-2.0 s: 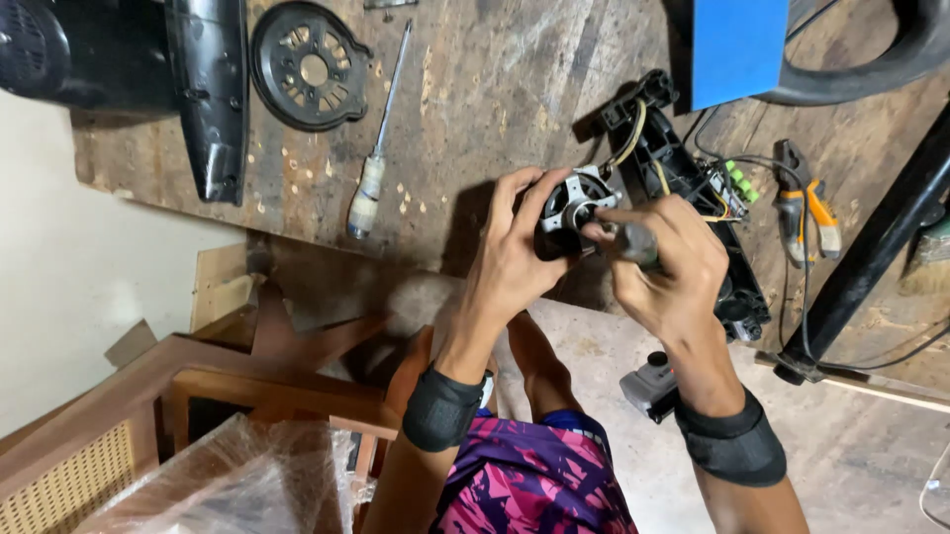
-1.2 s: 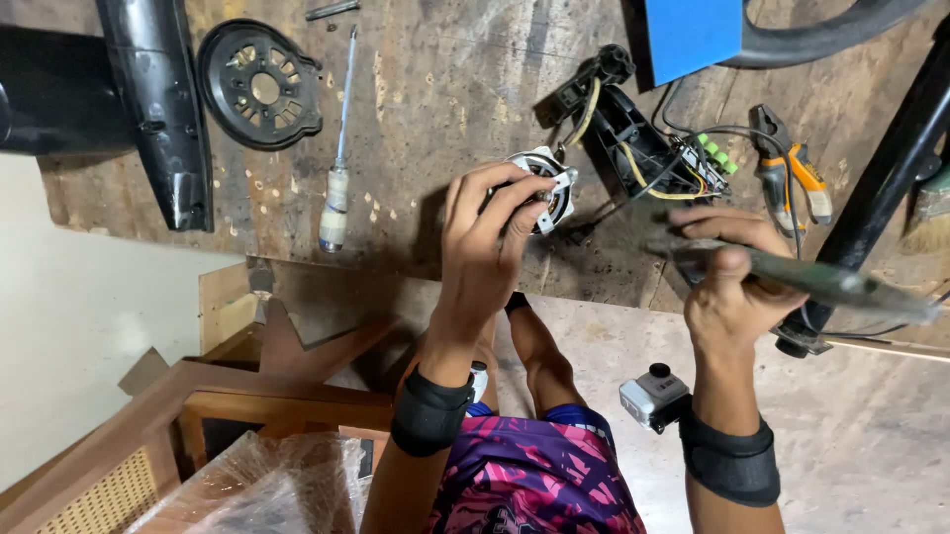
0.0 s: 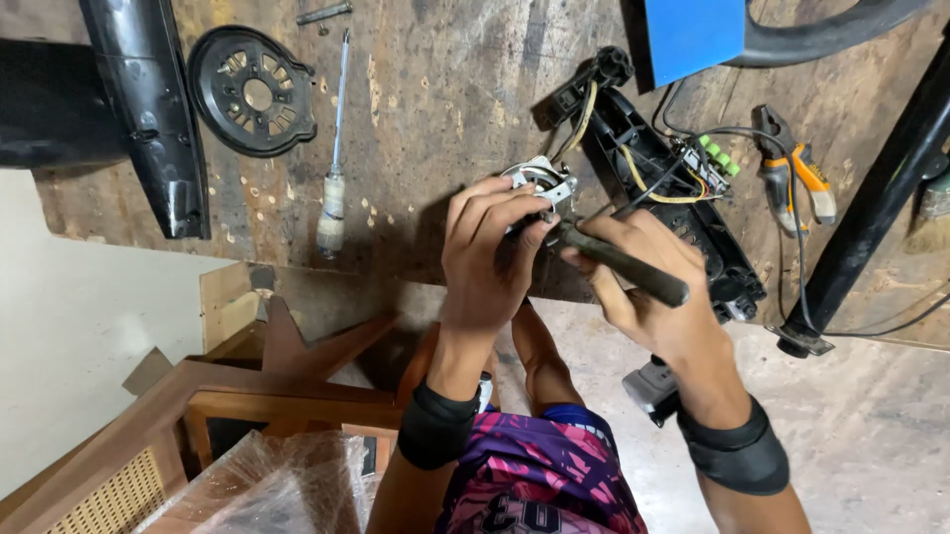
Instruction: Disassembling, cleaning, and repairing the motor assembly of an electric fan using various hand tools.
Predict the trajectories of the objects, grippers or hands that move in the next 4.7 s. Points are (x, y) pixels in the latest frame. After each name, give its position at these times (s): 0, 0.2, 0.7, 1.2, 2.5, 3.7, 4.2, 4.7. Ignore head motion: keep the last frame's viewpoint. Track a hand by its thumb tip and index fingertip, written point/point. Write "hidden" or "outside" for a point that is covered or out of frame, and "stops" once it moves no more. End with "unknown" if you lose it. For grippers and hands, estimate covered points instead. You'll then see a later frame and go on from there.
silver metal fan motor: (534, 199) (538, 202) (538, 205) (537, 206) (543, 205) (547, 206) (504, 185) (556, 222)
worn paintbrush with dark bristles: (609, 257) (604, 227) (676, 216) (638, 263) (629, 264) (665, 252) (561, 226) (632, 300)
left hand: (547, 216)/(540, 200) (546, 223)/(545, 207) (548, 228)/(554, 214) (541, 216)/(548, 202) (543, 215)/(548, 204) (545, 231)/(562, 215) (442, 158)/(465, 156) (499, 205)/(534, 198)
right hand: (587, 254)/(592, 228) (583, 238)/(590, 204) (627, 235)/(649, 220) (595, 247)/(610, 229) (594, 243)/(613, 224) (602, 246)/(618, 250) (557, 255)/(577, 209) (551, 274)/(616, 222)

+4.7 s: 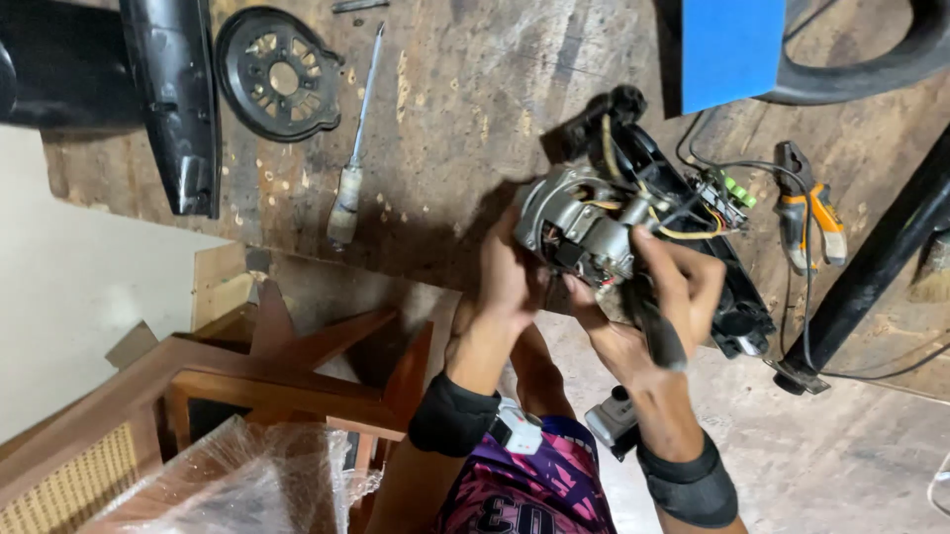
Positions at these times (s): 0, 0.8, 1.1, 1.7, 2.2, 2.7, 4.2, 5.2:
silver metal fan motor: (576, 227) (591, 228) (598, 219) (593, 216) (595, 217) (533, 208) (522, 198) (521, 201)
worn paintbrush with dark bristles: (647, 311) (647, 326) (654, 305) (598, 285) (621, 292) (602, 287) (590, 251) (593, 238)
left hand: (518, 205)/(554, 201) (530, 208)/(564, 194) (545, 210)/(575, 197) (554, 223)/(571, 195) (554, 223)/(568, 196) (459, 179)/(481, 173) (522, 203)/(519, 188) (541, 215)/(517, 205)
right hand: (566, 279)/(641, 233) (579, 285)/(651, 227) (583, 265)/(654, 208) (576, 263)/(640, 194) (588, 270)/(641, 205) (602, 293)/(608, 247) (574, 251)/(569, 233) (598, 232)/(573, 184)

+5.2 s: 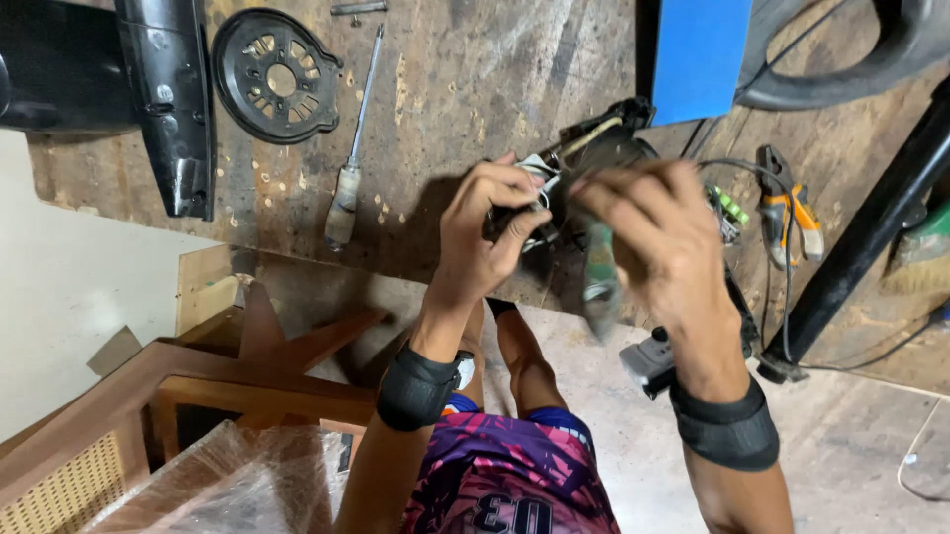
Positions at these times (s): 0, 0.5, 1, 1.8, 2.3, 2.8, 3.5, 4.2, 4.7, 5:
silver metal fan motor: (528, 200) (533, 201) (539, 207) (544, 202) (540, 206) (546, 204) (546, 205) (549, 210) (553, 205) (556, 206)
worn paintbrush with dark bristles: (601, 237) (623, 262) (665, 257) (695, 236) (652, 233) (700, 252) (629, 229) (673, 231) (650, 238) (698, 238)
left hand: (549, 215)/(525, 204) (547, 208)/(530, 199) (557, 214)/(536, 205) (561, 217)/(561, 199) (556, 218)/(559, 206) (560, 218)/(566, 203) (560, 221)/(563, 206) (567, 228)/(572, 210) (572, 222)/(571, 202) (568, 223)/(571, 202)
right hand: (605, 231)/(583, 184) (597, 241)/(599, 203) (626, 252)/(618, 233) (633, 243)/(644, 213) (600, 255)/(603, 231) (620, 263)/(666, 223) (603, 225)/(610, 209) (627, 239)/(635, 224) (610, 253)/(618, 239) (651, 233)/(662, 219)

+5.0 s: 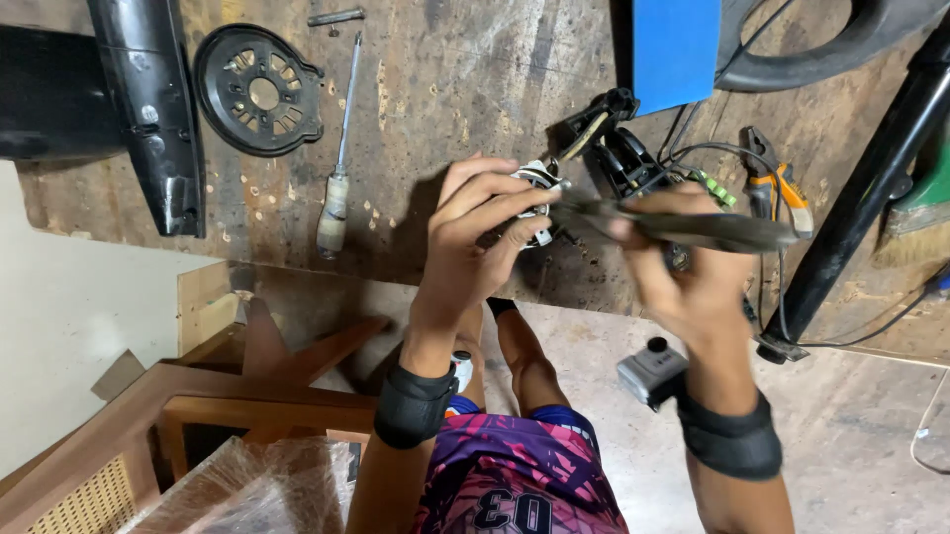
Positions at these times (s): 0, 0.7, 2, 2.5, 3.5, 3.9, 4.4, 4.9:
silver metal fan motor: (531, 203) (531, 198) (531, 214) (527, 216) (565, 262) (567, 254) (579, 253) (590, 258)
worn paintbrush with dark bristles: (675, 225) (602, 235) (625, 239) (651, 259) (606, 315) (574, 302) (592, 303) (609, 323)
left hand: (546, 219)/(546, 197) (543, 209)/(531, 197) (543, 229)/(543, 209) (546, 230)/(537, 208) (472, 214)/(509, 210) (511, 225)/(552, 231) (520, 253)/(562, 251) (529, 258)/(542, 233)
right hand: (627, 224)/(638, 209) (576, 266)/(587, 245) (581, 250)/(582, 239) (604, 265)/(612, 248) (565, 303)/(633, 233) (551, 312)/(584, 213) (565, 290)/(610, 221) (569, 296)/(633, 234)

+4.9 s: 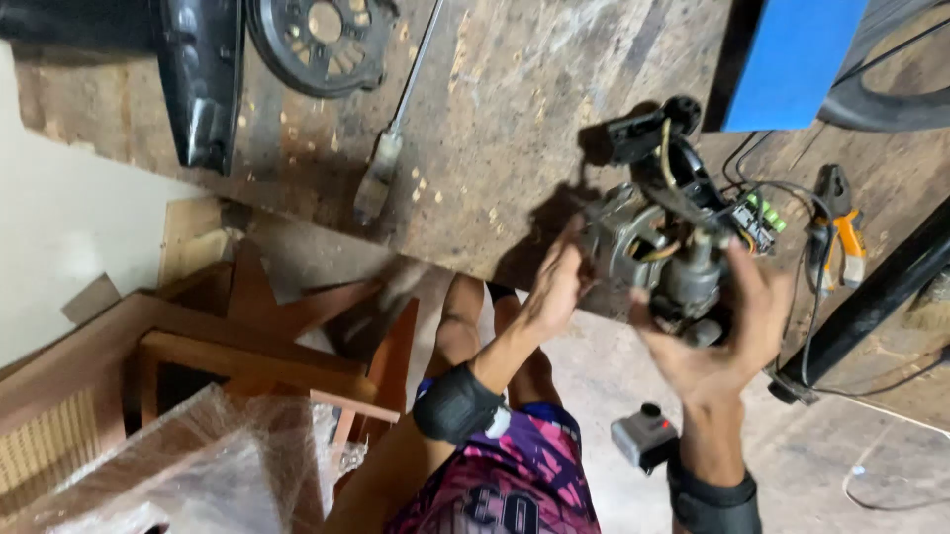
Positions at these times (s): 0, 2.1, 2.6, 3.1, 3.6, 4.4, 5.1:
silver metal fan motor: (650, 255) (582, 216) (584, 215) (580, 217) (577, 219) (574, 217) (576, 210)
worn paintbrush with dark bristles: (695, 329) (842, 191) stops
green paintbrush with tan bristles: hidden outside (800, 263) (774, 292) (753, 297) (709, 290) (730, 302)
left hand: (572, 243)/(587, 219) (625, 235)/(568, 193) (613, 247)/(570, 195) (600, 255)/(571, 191) (593, 255)/(566, 198) (580, 256)/(564, 195) (591, 245)/(571, 184)
right hand: (635, 292)/(734, 242) outside (673, 289)/(708, 243) (651, 297)/(670, 254) (646, 308)/(667, 265) (635, 297)/(648, 251) (660, 276)/(659, 241)

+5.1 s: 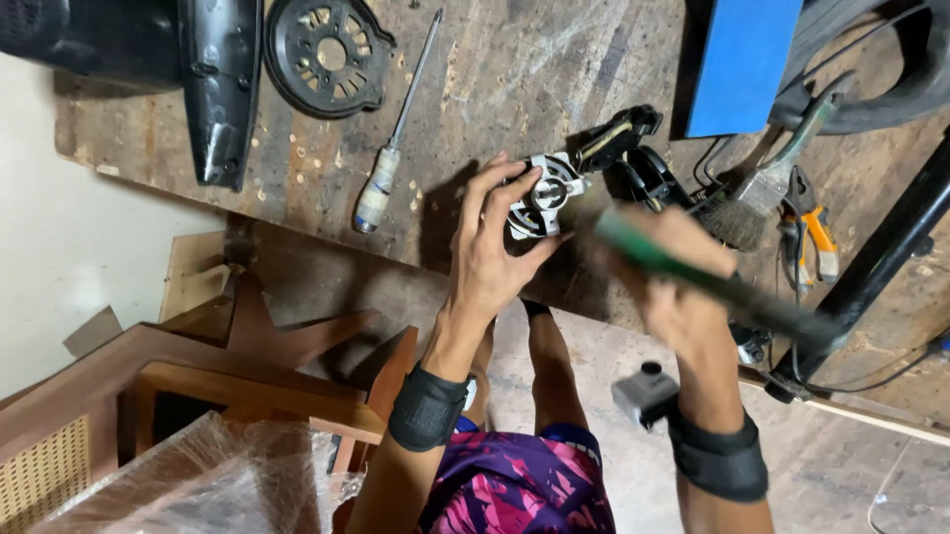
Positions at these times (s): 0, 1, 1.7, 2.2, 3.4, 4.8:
silver metal fan motor: (543, 199) (544, 198) (542, 201) (558, 198) (559, 174) (557, 173)
green paintbrush with tan bristles: (690, 274) (684, 255) (693, 256) (642, 210) (675, 245) (660, 259)
left hand: (561, 233)/(535, 172) (554, 235)/(538, 174) (560, 240)/(537, 178) (574, 230)/(565, 166) (567, 219)/(557, 153) (549, 214)/(553, 144)
right hand: (621, 248)/(619, 220) (618, 262)/(615, 232) (606, 258)/(617, 219) (615, 239)/(621, 197) (614, 240)/(627, 204) (600, 239)/(614, 205)

